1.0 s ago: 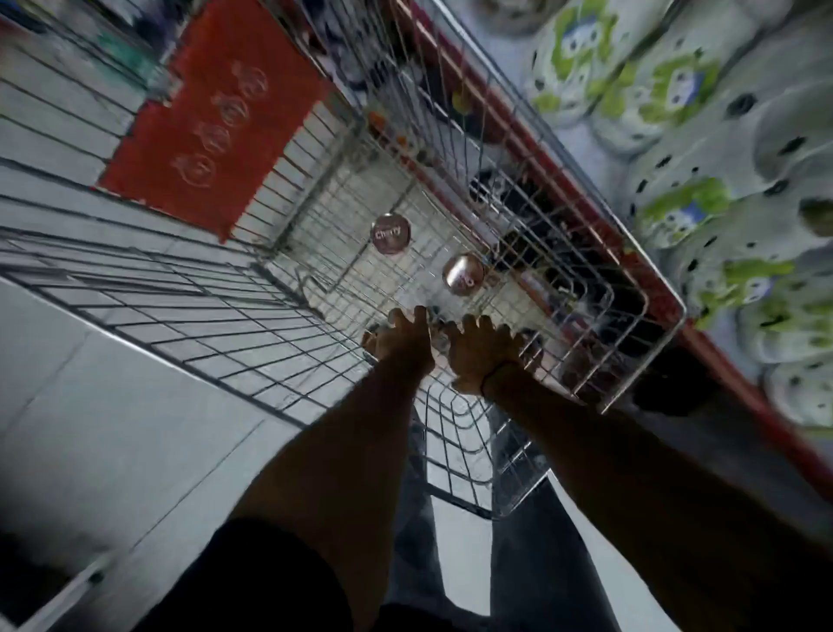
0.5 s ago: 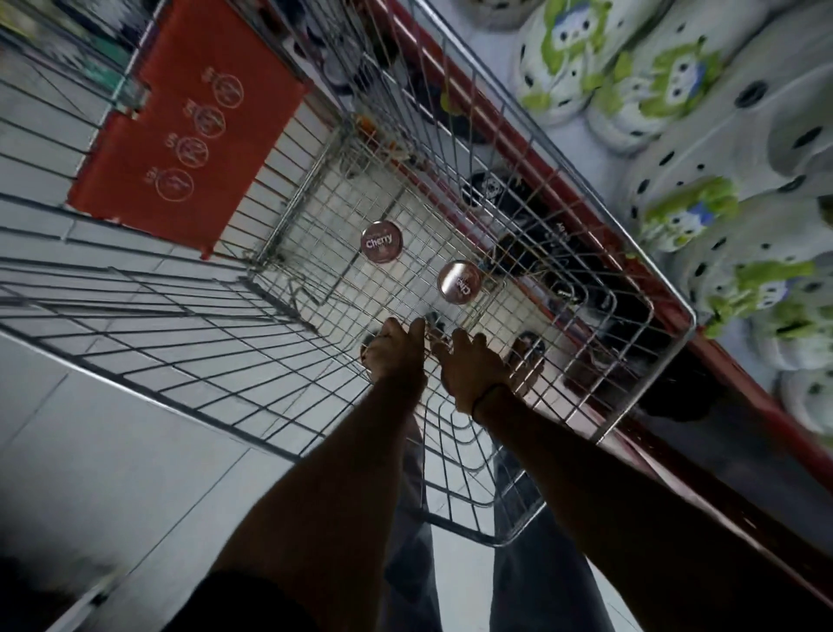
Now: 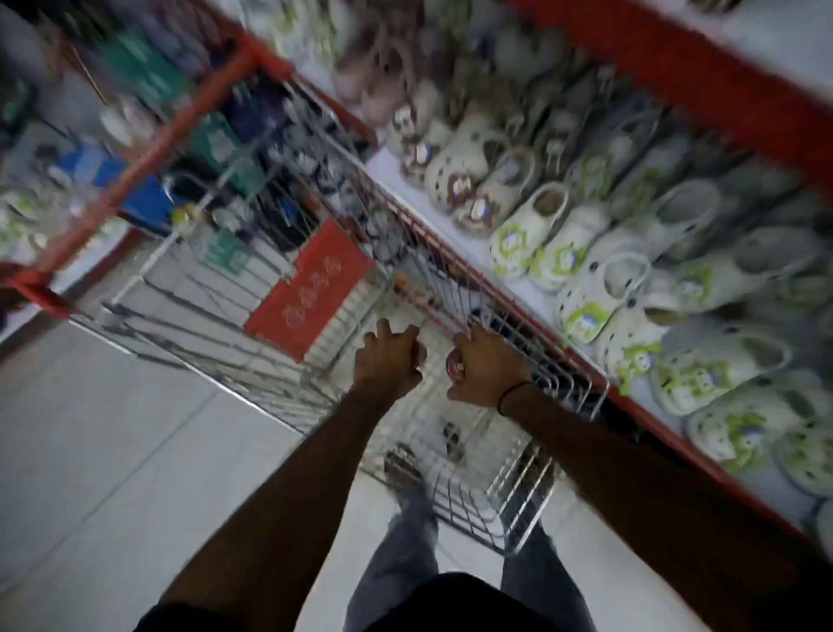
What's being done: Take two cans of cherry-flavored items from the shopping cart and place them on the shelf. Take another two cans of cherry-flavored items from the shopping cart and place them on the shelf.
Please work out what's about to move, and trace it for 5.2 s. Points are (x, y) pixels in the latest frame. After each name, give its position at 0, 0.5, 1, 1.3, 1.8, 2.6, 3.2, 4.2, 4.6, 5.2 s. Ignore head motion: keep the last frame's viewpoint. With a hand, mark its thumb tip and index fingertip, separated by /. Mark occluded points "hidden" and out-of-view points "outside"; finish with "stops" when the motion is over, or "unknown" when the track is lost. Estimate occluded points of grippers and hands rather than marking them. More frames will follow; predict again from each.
round red Cherry tin: (416, 353) (540, 84) outside outside outside outside stops
round red Cherry tin: (457, 365) (643, 121) outside outside outside hidden hidden outside stops
round red Cherry tin: (412, 351) (412, 351) (412, 351) (412, 351) (412, 351) (412, 351) (416, 347) (419, 253) (803, 35) outside
round red Cherry tin: (468, 377) (468, 377) (468, 377) (468, 377) (468, 377) (468, 377) (462, 373) (491, 270) outside outside
left hand: (414, 372)/(408, 334) (599, 125)/outside outside outside outside (429, 251)/(434, 243) (413, 370)/(419, 348) (436, 287)/(434, 212) (818, 123)/outside outside
right hand: (451, 396)/(459, 346) (631, 159)/(693, 47) outside outside outside (473, 258)/(472, 263) (466, 388)/(455, 371) (473, 295)/(484, 242) outside outside

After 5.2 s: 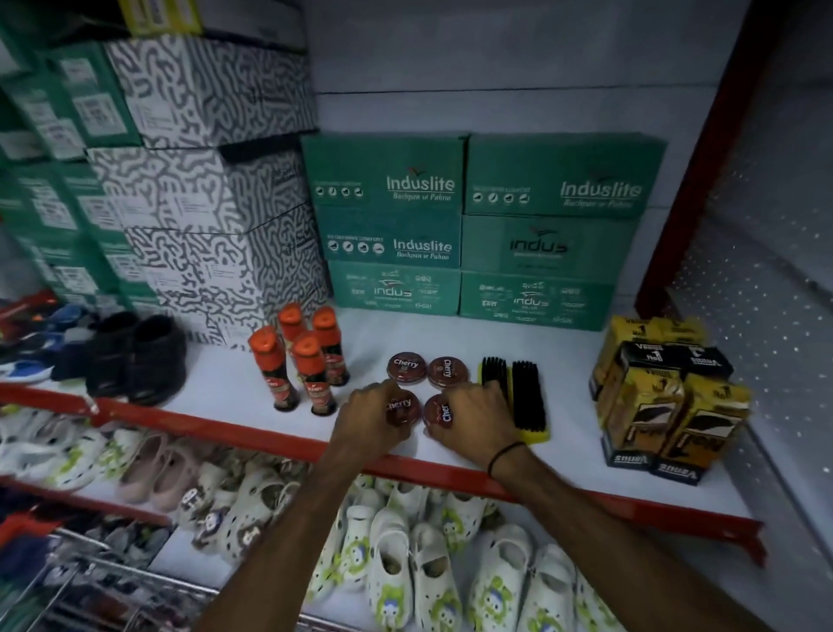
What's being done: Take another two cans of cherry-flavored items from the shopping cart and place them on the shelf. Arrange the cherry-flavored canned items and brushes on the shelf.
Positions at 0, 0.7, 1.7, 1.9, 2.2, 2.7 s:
left hand: (406, 429)/(398, 405) (388, 390)/(408, 370) (398, 385)/(412, 366) (459, 414)/(461, 378) (481, 444)/(490, 389) (483, 435)/(490, 382)
right hand: (426, 425)/(448, 413) (441, 396)/(441, 379) (452, 385)/(446, 362) (485, 400)/(487, 364) (519, 438)/(512, 403) (521, 437)/(511, 398)

